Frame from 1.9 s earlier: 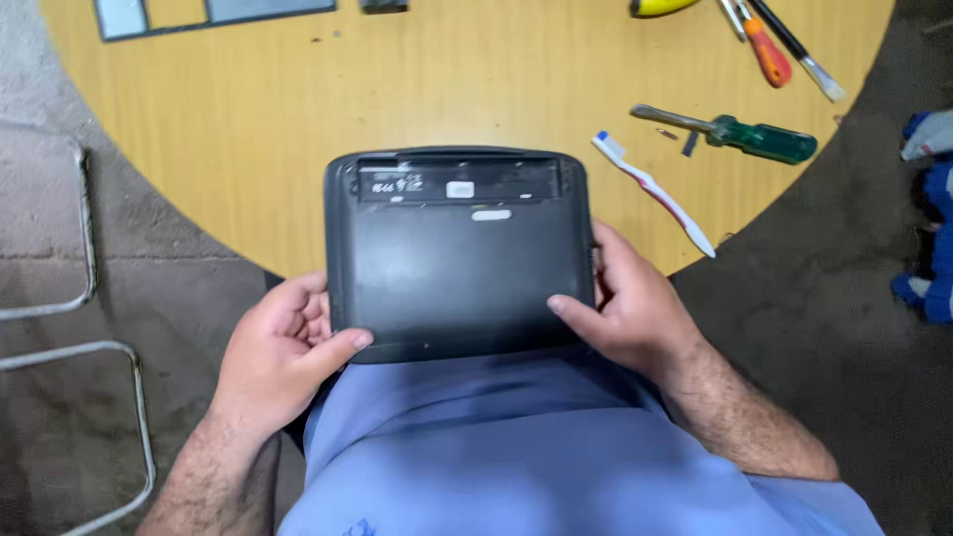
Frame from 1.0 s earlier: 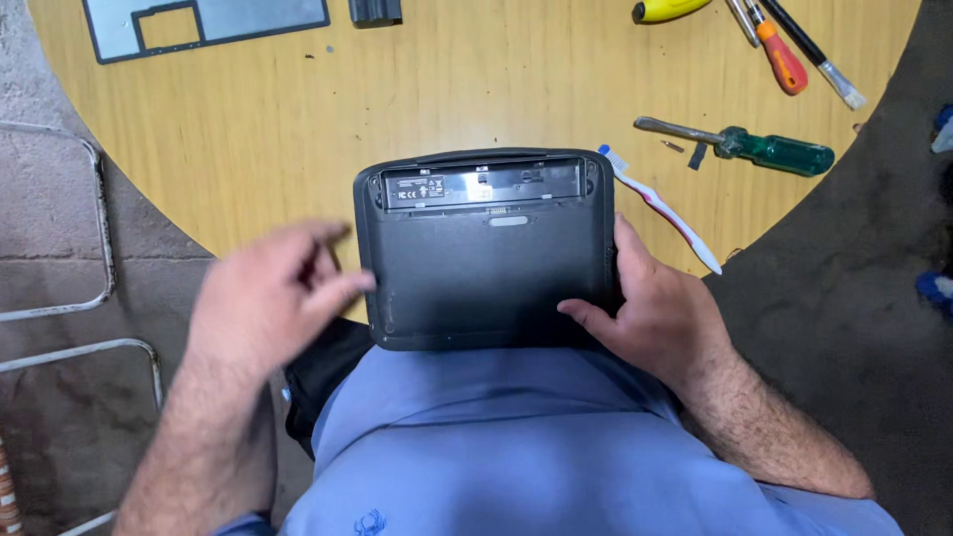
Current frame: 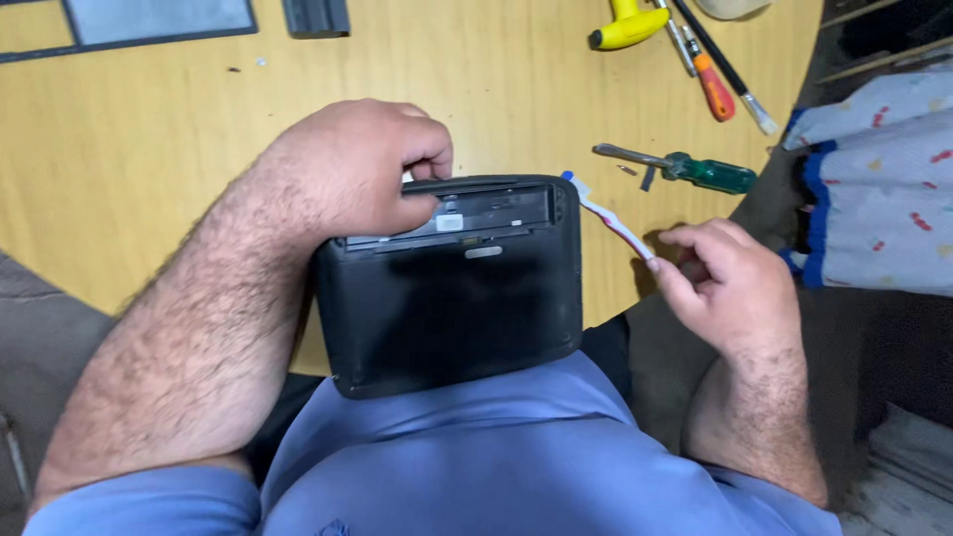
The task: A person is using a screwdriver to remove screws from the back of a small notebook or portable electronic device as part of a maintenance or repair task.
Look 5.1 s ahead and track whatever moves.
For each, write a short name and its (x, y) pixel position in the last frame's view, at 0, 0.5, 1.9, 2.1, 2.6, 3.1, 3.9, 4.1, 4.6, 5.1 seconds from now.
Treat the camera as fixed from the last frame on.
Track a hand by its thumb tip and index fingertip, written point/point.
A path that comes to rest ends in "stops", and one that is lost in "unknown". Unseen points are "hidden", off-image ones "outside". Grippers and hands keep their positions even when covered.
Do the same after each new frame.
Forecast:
black netbook: (450, 286) (439, 284) (419, 283) stops
red and orange screwdriver: (710, 82) (710, 82) (534, 207) (532, 204) (529, 206) (531, 208) (531, 200) stops
left hand: (423, 201)/(436, 183) (423, 198)/(427, 185) (402, 181)/(419, 195) (400, 181)/(420, 190) (393, 180)/(413, 193) (395, 178)/(415, 192) (395, 176)/(416, 187) (399, 179)/(417, 188) (398, 187)/(422, 189) (396, 173)/(425, 187)
right hand: (656, 261)/(664, 235) (739, 124)/(747, 108) (543, 223)/(569, 210) (539, 222)/(565, 207) (532, 223)/(558, 214) (546, 220)/(553, 215) (549, 229)/(565, 195) (536, 211)/(558, 198) (542, 209)/(559, 197) (535, 213)/(550, 202)

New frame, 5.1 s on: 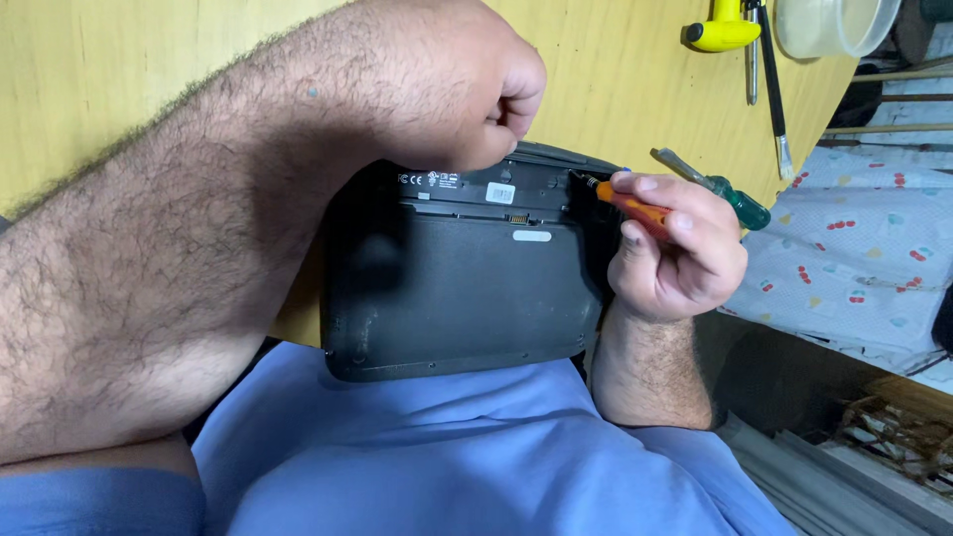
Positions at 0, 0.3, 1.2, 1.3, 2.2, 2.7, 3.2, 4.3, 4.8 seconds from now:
red and orange screwdriver: (630, 205) (630, 205) (625, 200) (627, 198) (628, 192) (622, 195) (580, 208) (560, 204) (560, 201)
left hand: (472, 129)/(495, 154) (473, 127)/(493, 154) (474, 127)/(496, 154) (471, 127)/(486, 156) (476, 125)/(490, 154) (482, 128)/(495, 154) (481, 121)/(505, 157) (481, 119)/(513, 149) (469, 123)/(503, 157)
right hand: (634, 221)/(672, 217) (646, 223)/(678, 216) (623, 211)/(661, 202) (621, 200)/(667, 193) (624, 203)/(662, 192) (617, 195)/(647, 195) (590, 231)/(633, 223) (575, 233)/(596, 190) (596, 248)/(588, 191)

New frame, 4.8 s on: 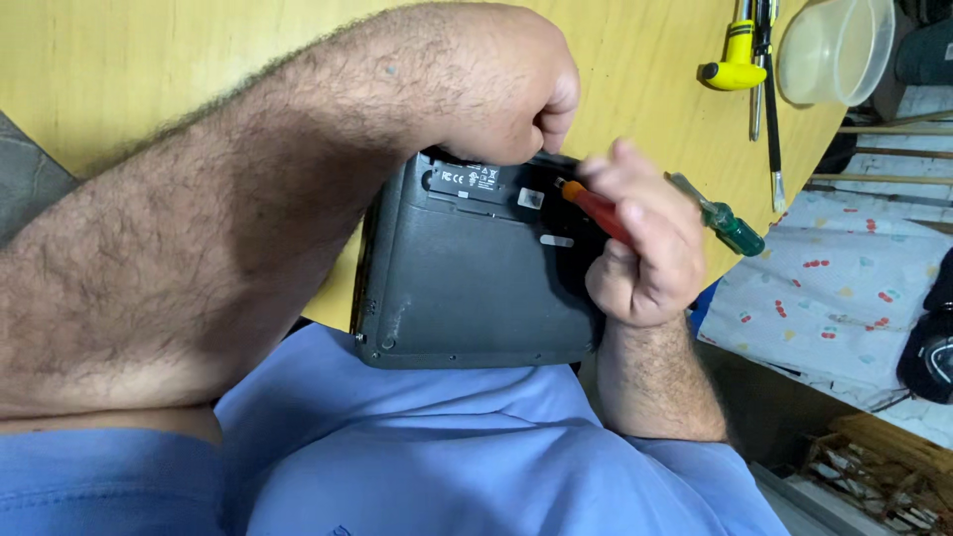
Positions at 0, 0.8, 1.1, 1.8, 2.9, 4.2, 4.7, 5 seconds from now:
black netbook: (488, 261) (486, 259) (485, 258) (485, 259) (485, 255) (511, 261) stops
red and orange screwdriver: (594, 207) (591, 210) (581, 205) (589, 217) (610, 215) (848, 117) (661, 135) (790, 138)
clear plastic tub: (835, 49) (835, 49) (835, 49) (835, 49) (835, 49) (835, 57) (640, 31) (646, 41)
left hand: (507, 131)/(532, 166) (511, 126)/(536, 161) (509, 121)/(538, 158) (509, 127)/(534, 159) (470, 145)/(484, 134) (543, 115)/(557, 103) (592, 50)/outside (593, 61)/outside
right hand: (624, 253)/(622, 199) (583, 243)/(618, 218) (615, 259)/(617, 217) (611, 243)/(624, 237) (614, 232)/(665, 224) (822, 88)/(835, 90) (638, 123)/(650, 96) (733, 135)/(764, 91)

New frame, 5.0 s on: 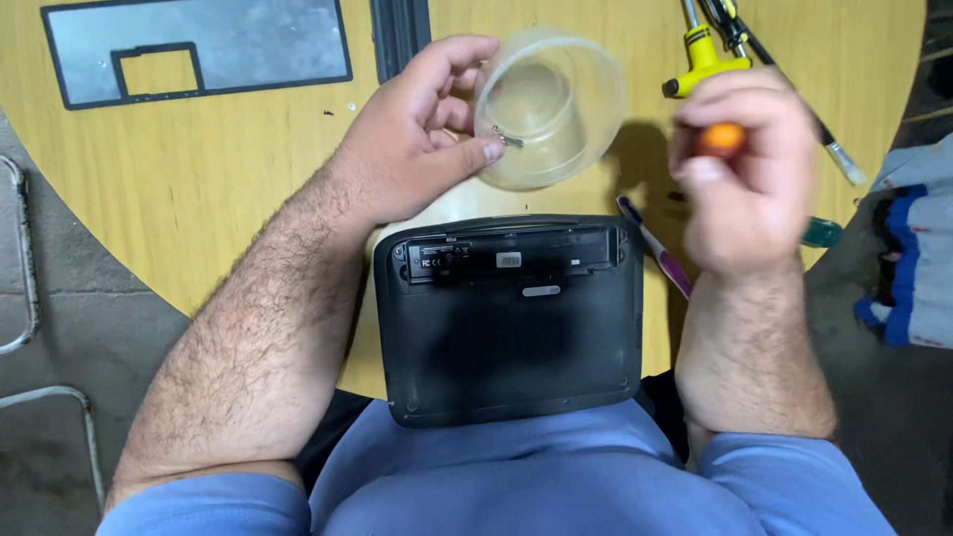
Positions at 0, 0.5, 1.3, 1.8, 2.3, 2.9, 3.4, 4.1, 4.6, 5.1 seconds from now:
red and orange screwdriver: (718, 141) (615, 160) (580, 158) (605, 151) (663, 143) (652, 156) (649, 168) (653, 199) (643, 196) (662, 185)
clear plastic tub: (549, 109) (555, 127) (558, 126) (553, 122) (550, 84) stops
left hand: (498, 147)/(496, 46) (497, 170)/(509, 65) (504, 169)/(510, 66) (501, 163)/(500, 62) (510, 138)/(495, 36) (539, 156)/(534, 159) (542, 164)/(542, 158) (553, 189)/(547, 189) (541, 198)/(545, 189) unknown
right hand: (658, 158)/(671, 110) (622, 182)/(650, 141) (579, 163)/(584, 151) (605, 147)/(629, 130) (696, 162)/(728, 124) (682, 171)/(722, 132) (682, 180)/(719, 148) (651, 221)/(703, 163) (647, 212)/(701, 162) (675, 201)/(733, 152)

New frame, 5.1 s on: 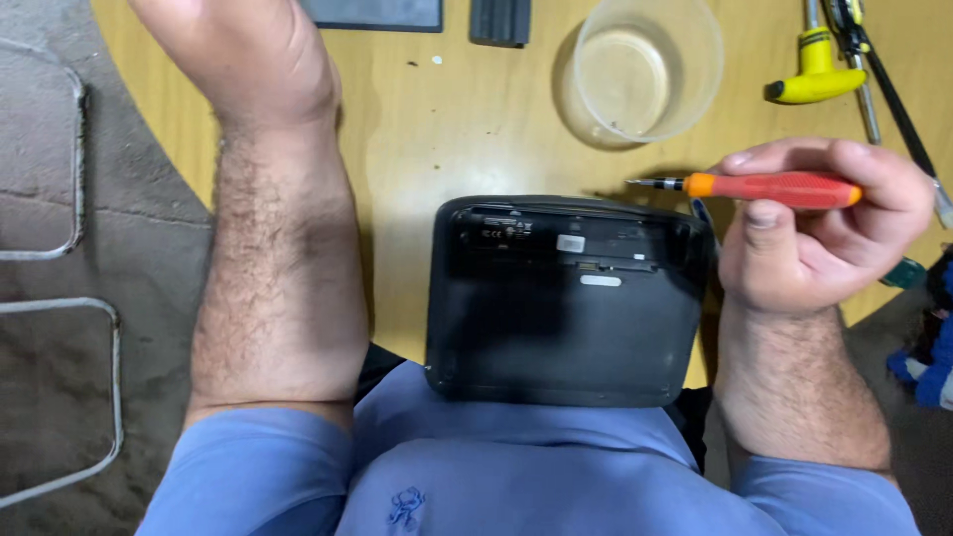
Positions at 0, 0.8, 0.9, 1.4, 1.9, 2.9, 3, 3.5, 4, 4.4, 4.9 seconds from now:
red and orange screwdriver: (752, 186) (741, 195) (735, 196) (738, 191) (835, 188) (697, 186) (702, 186) (702, 168) (660, 167) (650, 169) (719, 145)
clear plastic tub: (645, 67) (645, 67) (645, 67) (645, 67) (645, 67) (639, 100) (640, 101) (654, 117) (652, 121) (655, 125) (645, 103)
right hand: (763, 206)/(844, 161) (752, 214)/(828, 175) (743, 216)/(813, 176) (737, 204)/(806, 173) (810, 183)/(847, 151) (649, 179)/(667, 158) (650, 184)/(668, 160) (697, 195)/(740, 163) (656, 165)/(675, 148) (639, 163)/(659, 156) (703, 142)/(751, 127)

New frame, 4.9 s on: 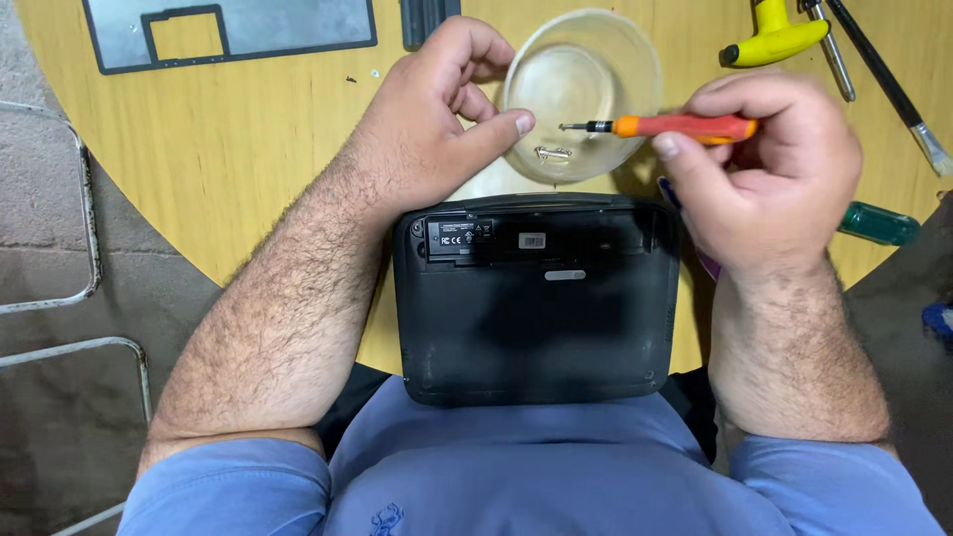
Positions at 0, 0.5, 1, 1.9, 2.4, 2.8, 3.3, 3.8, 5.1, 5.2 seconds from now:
red and orange screwdriver: (670, 128) (690, 145) (687, 155) (674, 177) (649, 184) (660, 179) outside (747, 231) (708, 229) (701, 231)
clear plastic tub: (581, 97) (564, 83) stops
tiny metal screw: (563, 127) (563, 140) (555, 148) hidden hidden hidden (722, 178) (656, 223) hidden hidden
left hand: (528, 122)/(508, 71) (564, 168)/(550, 111) (559, 146)/(547, 150) (558, 157)/(540, 167) (554, 170)/(533, 177) (561, 186)/(542, 171) (535, 131)/(513, 118) (515, 102)/(489, 115) (513, 106)/(497, 116) (516, 107)/(497, 117)
right hand: (653, 127)/(699, 106) (691, 153)/(750, 128) (681, 163)/(748, 136) (669, 182)/(731, 165) (653, 201)/(696, 176) (673, 193)/(716, 160) outside (743, 242)/(811, 216) (721, 263)/(743, 232) (724, 254)/(729, 225)

